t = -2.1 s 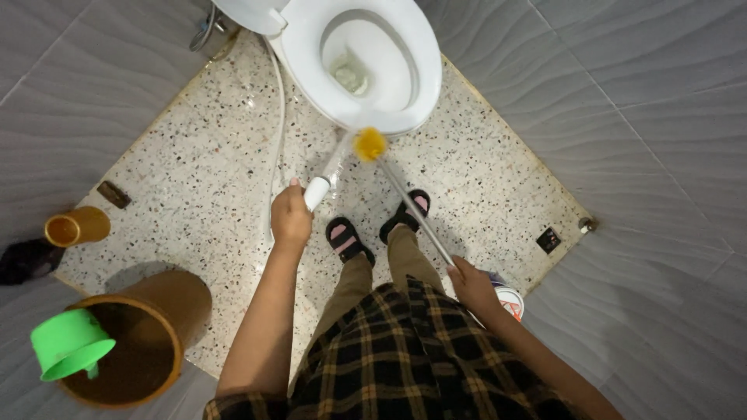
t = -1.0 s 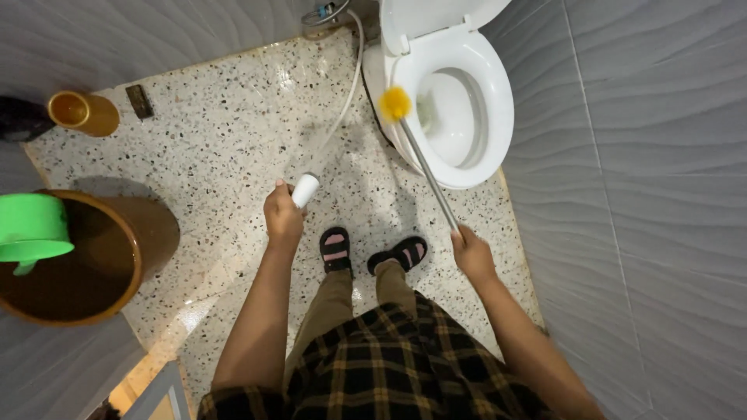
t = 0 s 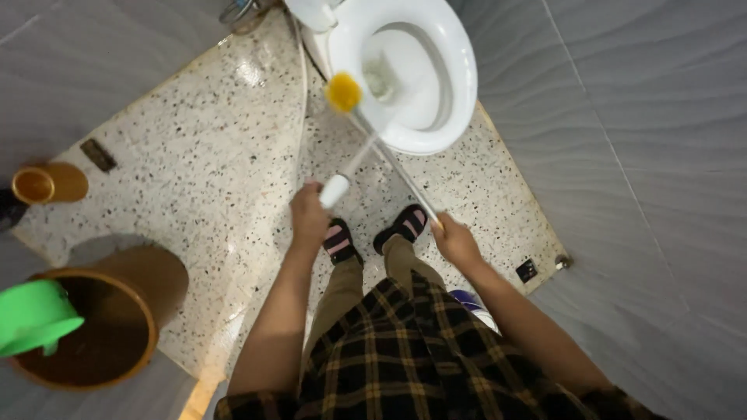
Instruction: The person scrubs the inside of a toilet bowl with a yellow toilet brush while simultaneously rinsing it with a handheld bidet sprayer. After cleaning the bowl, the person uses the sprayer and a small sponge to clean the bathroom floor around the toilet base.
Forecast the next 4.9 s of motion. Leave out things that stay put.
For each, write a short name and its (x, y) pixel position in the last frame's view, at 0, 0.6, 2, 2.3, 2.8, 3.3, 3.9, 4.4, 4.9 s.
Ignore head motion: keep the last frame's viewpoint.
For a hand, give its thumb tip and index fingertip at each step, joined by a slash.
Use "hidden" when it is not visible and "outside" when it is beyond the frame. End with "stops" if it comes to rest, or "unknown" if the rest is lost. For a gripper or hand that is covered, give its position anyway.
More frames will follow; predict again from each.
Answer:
yellow toilet brush with metal handle: (386, 155) (453, 164) (477, 99) (475, 117) (486, 108) (516, 76) (448, 94) (433, 107) (506, 56)
white handheld bidet sprayer: (331, 194) (400, 197) (414, 134) (416, 122) (432, 92) (347, 113) (248, 204) (316, 174) (326, 171)
left hand: (323, 187)/(329, 194) (395, 200)/(395, 203) (382, 145)/(411, 126) (384, 145)/(411, 108) (392, 103)/(424, 79) (306, 129)/(345, 109) (223, 226)/(242, 194) (293, 193)/(311, 173) (298, 187)/(329, 166)
right hand: (429, 225)/(430, 220) (484, 221)/(484, 219) (525, 115)/(528, 119) (529, 136)/(526, 135) (539, 148)/(536, 150) (549, 135)/(540, 139) (498, 160)/(487, 159) (498, 167)/(487, 167) (547, 121)/(536, 131)

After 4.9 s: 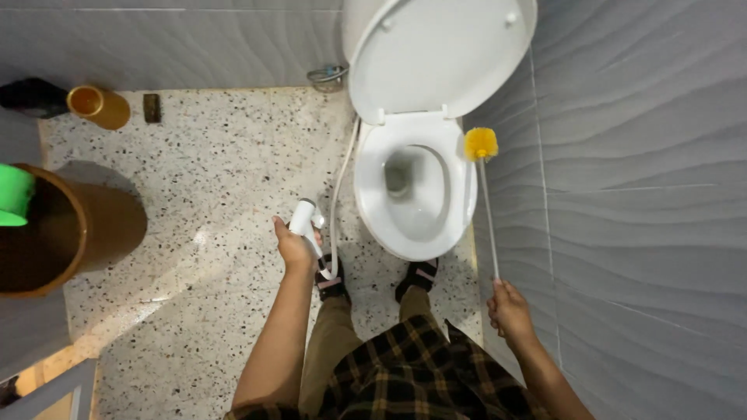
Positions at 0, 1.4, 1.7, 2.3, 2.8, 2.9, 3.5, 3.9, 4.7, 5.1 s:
yellow toilet brush with metal handle: (489, 215) (487, 177) (503, 174) (503, 180) (509, 215) (511, 226) (503, 211) (497, 208) (496, 246) (491, 278)
white handheld bidet sprayer: (302, 220) (470, 214) (457, 200) (458, 202) (473, 209) (475, 205) (443, 227) (427, 252) (430, 260) (425, 258)
left hand: (272, 220)/(307, 218) (460, 199)/(463, 214) (448, 185)/(452, 207) (447, 183)/(453, 204) (463, 190)/(465, 214) (464, 186)/(467, 211) (432, 210)/(438, 231) (418, 234)/(420, 256) (428, 242)/(421, 266) (423, 239)/(417, 262)
right hand: (499, 282)/(489, 286) (507, 220)/(504, 232) (528, 214)/(514, 220) (531, 240)/(518, 243) (538, 282)/(528, 277) (543, 295)/(533, 290) (518, 274)/(510, 270) (506, 265)/(499, 260) (497, 307)/(489, 300) (493, 348)/(489, 341)

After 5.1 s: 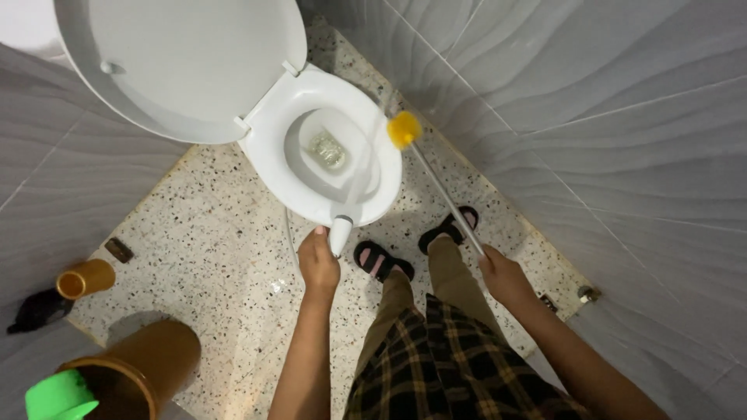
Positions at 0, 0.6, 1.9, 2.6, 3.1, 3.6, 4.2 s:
yellow toilet brush with metal handle: (441, 190) (422, 150) (364, 103) (317, 141) (345, 103) (344, 113) (315, 141)
white handheld bidet sprayer: (338, 236) (364, 209) (363, 220) (353, 233) (341, 243) (315, 244) (221, 294)
left hand: (317, 224)/(339, 241) (342, 200)/(361, 219) (343, 216)/(356, 219) (331, 237)/(354, 236) (316, 248)/(338, 243) (285, 251)/(320, 247) (191, 313)/(231, 298)
right hand: (481, 256)/(482, 248) (468, 216)/(468, 201) (437, 135)/(434, 132) (391, 151)/(388, 144) (426, 116)/(428, 108) (423, 136)/(423, 128) (382, 168)/(389, 162)

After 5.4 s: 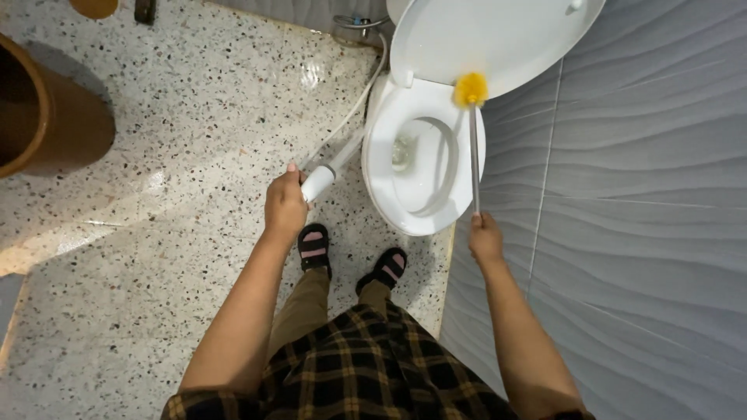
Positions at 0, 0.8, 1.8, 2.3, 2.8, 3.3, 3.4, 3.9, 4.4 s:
yellow toilet brush with metal handle: (474, 152) (451, 148) (477, 245) (487, 210) (475, 237) (465, 270) (473, 261) (413, 234) (410, 256)
white handheld bidet sprayer: (316, 183) (331, 188) (374, 210) (435, 245) (446, 269) (412, 273) (413, 275) (333, 241) (307, 229)
left hand: (287, 169)/(311, 192) (311, 168)/(326, 194) (367, 191)/(364, 215) (437, 230)/(423, 242) (445, 256)/(435, 268) (407, 259)/(401, 273) (408, 262)/(401, 275) (322, 233)/(327, 246) (291, 212)/(299, 232)
right hand: (479, 215)/(472, 221) (465, 216)/(464, 219) (477, 311)/(473, 312) (497, 279)/(494, 278) (498, 303)/(495, 302) (494, 337)/(494, 340) (494, 328)/(494, 334) (420, 299)/(427, 297) (407, 317)/(409, 319)

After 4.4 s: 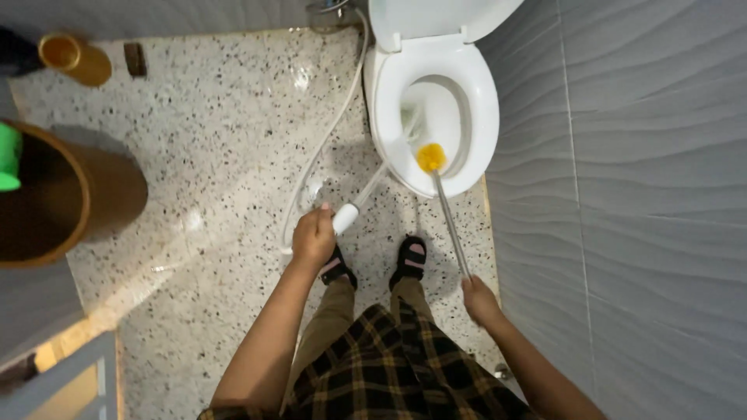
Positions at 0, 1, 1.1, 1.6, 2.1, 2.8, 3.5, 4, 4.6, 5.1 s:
yellow toilet brush with metal handle: (449, 220) (450, 182) (436, 169) (486, 166) (480, 172) (470, 156) (461, 147) (470, 141) (441, 170) (469, 100)
white handheld bidet sprayer: (343, 219) (389, 226) (390, 223) (415, 209) (456, 197) (403, 173) (391, 179) (405, 173) (424, 176) (387, 165)
left hand: (323, 207)/(336, 225) (374, 209)/(383, 232) (375, 211)/(385, 224) (402, 194)/(410, 208) (444, 173)/(446, 198) (383, 159)/(400, 173) (374, 163)/(387, 180) (388, 156)/(398, 172) (410, 159)/(415, 179) (374, 141)/(381, 164)
right hand: (463, 281)/(465, 282) (470, 211)/(467, 211) (461, 197)/(458, 196) (514, 188)/(516, 195) (510, 206)/(509, 212) (499, 176)/(500, 196) (482, 177)/(477, 181) (491, 176)/(482, 183) (468, 214)/(467, 204) (491, 133)/(489, 137)

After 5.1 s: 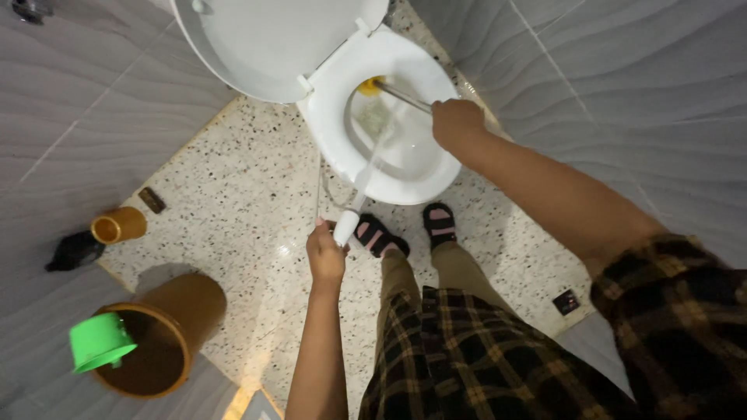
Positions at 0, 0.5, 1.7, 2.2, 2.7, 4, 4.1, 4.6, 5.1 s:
yellow toilet brush with metal handle: (402, 97) (433, 177) (417, 113) (397, 168) (448, 180) (459, 138) (450, 117) (443, 150) (434, 177)
white handheld bidet sprayer: (344, 229) (322, 238) (317, 234) (330, 230) (375, 227) (397, 246) (398, 246) (403, 241) (429, 247)
left hand: (318, 221)/(342, 226) (295, 230)/(320, 236) (292, 224)/(315, 233) (305, 219)/(328, 228) (353, 217)/(374, 226) (374, 243)/(394, 246) (374, 244)/(394, 245) (376, 236)/(399, 239) (409, 238)/(422, 249)
right hand: (442, 118)/(445, 120) (480, 203)/(488, 213) (455, 156)/(453, 140) (432, 199)/(427, 191) (495, 214)/(489, 197) (508, 144)/(518, 147) (497, 139)/(503, 146) (490, 157)/(498, 163) (474, 187)/(477, 192)

